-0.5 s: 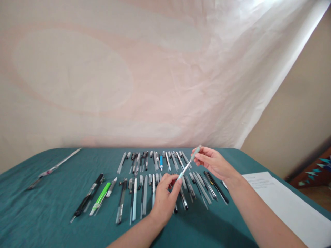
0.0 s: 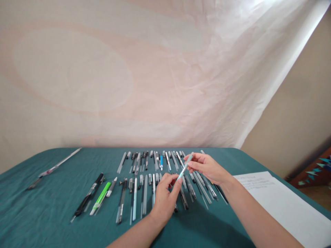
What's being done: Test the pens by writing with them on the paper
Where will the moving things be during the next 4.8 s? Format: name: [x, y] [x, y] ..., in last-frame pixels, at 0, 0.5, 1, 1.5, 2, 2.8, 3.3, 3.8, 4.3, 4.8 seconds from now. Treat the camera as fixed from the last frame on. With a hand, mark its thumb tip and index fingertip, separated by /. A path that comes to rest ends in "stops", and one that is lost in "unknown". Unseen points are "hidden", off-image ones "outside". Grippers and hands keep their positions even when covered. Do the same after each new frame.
translucent pale blue pen grip section: [189, 161] [189, 161] [190, 163] [189, 164] [191, 163] [191, 162] [188, 164] [187, 166] stops
right hand: [189, 164]/[185, 160] [190, 165]/[187, 163] [189, 167]/[187, 165] [189, 167]/[187, 166] [191, 166]/[189, 164] [192, 163]/[190, 163] [190, 165]/[188, 164] [187, 169]/[184, 168] [187, 170]/[184, 168] [186, 172]/[185, 171]

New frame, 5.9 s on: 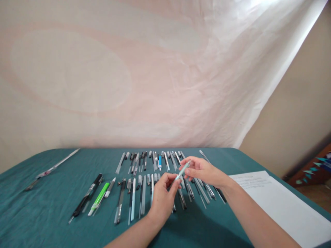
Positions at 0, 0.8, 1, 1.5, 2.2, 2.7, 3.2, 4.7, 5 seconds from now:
light blue pen: [176, 179] [177, 179] [178, 178] [179, 182] [178, 181] [178, 181] [179, 180] [169, 175] [169, 174]
translucent pale blue pen grip section: [184, 169] [181, 166] [182, 166] [182, 167] [181, 167] [181, 169] [181, 169] [160, 164] [160, 164]
left hand: [180, 181]/[180, 180] [179, 179]/[180, 180] [179, 179]/[182, 181] [181, 178]/[182, 182] [181, 179]/[181, 181] [182, 179]/[181, 181] [182, 180]/[181, 182] [169, 170]/[170, 174] [169, 171]/[171, 174]
right hand: [186, 170]/[183, 166] [184, 166]/[183, 165] [186, 163]/[180, 161] [186, 164]/[181, 162] [185, 165]/[180, 162] [185, 164]/[180, 164] [184, 164]/[180, 165] [185, 197]/[172, 180] [182, 194]/[172, 183]

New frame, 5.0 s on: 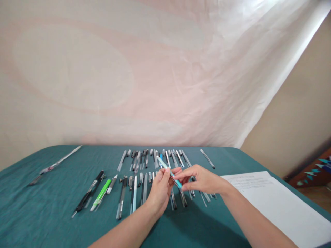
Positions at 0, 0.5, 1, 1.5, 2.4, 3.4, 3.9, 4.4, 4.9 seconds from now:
light blue pen: [170, 172] [176, 173] [208, 166] [238, 177] [244, 174] [271, 188] stops
translucent pale blue pen grip section: [161, 162] [171, 160] [208, 164] [236, 166] hidden [254, 189] stops
left hand: [170, 169]/[172, 172] [177, 171]/[179, 175] [195, 195]/[200, 194] [200, 210]/[207, 210] stops
right hand: [184, 192]/[173, 181] [189, 171]/[177, 164] [206, 169]/[198, 163] [238, 178]/[232, 171] [239, 171]/[234, 168] [255, 187]/[257, 193] stops

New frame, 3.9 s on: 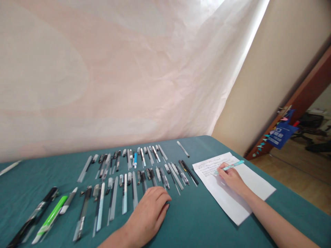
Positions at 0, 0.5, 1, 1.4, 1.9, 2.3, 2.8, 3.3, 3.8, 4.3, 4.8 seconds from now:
light blue pen: [229, 167] [229, 167] [229, 167] [231, 167] [192, 195] [155, 194] [149, 195] [145, 179] [184, 149] [183, 150] [181, 150]
translucent pale blue pen grip section: [218, 172] [218, 173] [218, 173] [219, 173] hidden hidden hidden [148, 163] [182, 144] [180, 146] [178, 145]
right hand: [219, 170]/[221, 174] [219, 169]/[221, 174] [220, 169]/[221, 173] [220, 168]/[222, 173] [189, 181]/[184, 179] [160, 179]/[159, 179] [162, 179]/[156, 171] [160, 174]/[163, 178] [186, 148]/[187, 147] [185, 149]/[185, 148] [184, 147]/[184, 147]

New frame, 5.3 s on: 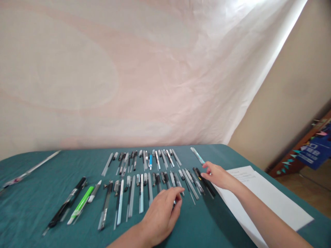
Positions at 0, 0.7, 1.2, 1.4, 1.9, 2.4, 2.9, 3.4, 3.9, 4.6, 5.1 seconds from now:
black pen: [206, 182] [205, 180] [202, 175] [189, 183] [171, 190] [150, 168] [173, 190] [176, 192] [178, 194] stops
thin black ink refill: hidden hidden [199, 176] [188, 184] [178, 193] [180, 181] [203, 161] [201, 165] [201, 166] hidden hidden
left hand: [179, 205]/[185, 192] [181, 204]/[186, 196] [182, 205]/[187, 199] [181, 195]/[182, 190] [177, 184]/[178, 188] [155, 165]/[157, 169] [178, 189]/[183, 193] [180, 192]/[183, 200] [182, 193]/[185, 203] stops
right hand: [203, 174]/[203, 169] [207, 185]/[204, 176] [203, 180]/[200, 170] [190, 187]/[188, 176] [181, 203]/[177, 188] [184, 191]/[181, 190] [199, 168]/[197, 167] [198, 169]/[197, 169] [196, 172]/[194, 172] [201, 177]/[200, 180] [201, 174]/[198, 176]

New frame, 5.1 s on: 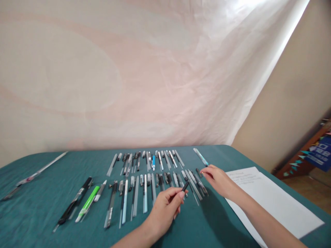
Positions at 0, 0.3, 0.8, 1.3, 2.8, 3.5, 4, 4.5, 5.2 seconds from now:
black pen: [182, 193] [182, 193] [182, 193] [181, 194] [179, 192] [180, 193] [177, 189] [197, 190] [261, 183]
small gold pen tip: [201, 172] [193, 174] [190, 180] [189, 182] [187, 180] [188, 181] [183, 175] [194, 205] [240, 187]
left hand: [184, 192]/[187, 202] [185, 194]/[187, 201] [185, 195]/[186, 205] [185, 195]/[185, 205] [183, 192]/[186, 199] [184, 193]/[186, 203] [182, 189]/[183, 198] [182, 193]/[190, 192] [187, 208]/[192, 200]
right hand: [204, 174]/[201, 177] [196, 175]/[192, 174] [193, 178]/[190, 174] [190, 182]/[188, 179] [192, 181]/[185, 180] [190, 182]/[184, 182] [190, 187]/[186, 181] [200, 181]/[195, 176] [243, 184]/[245, 188]

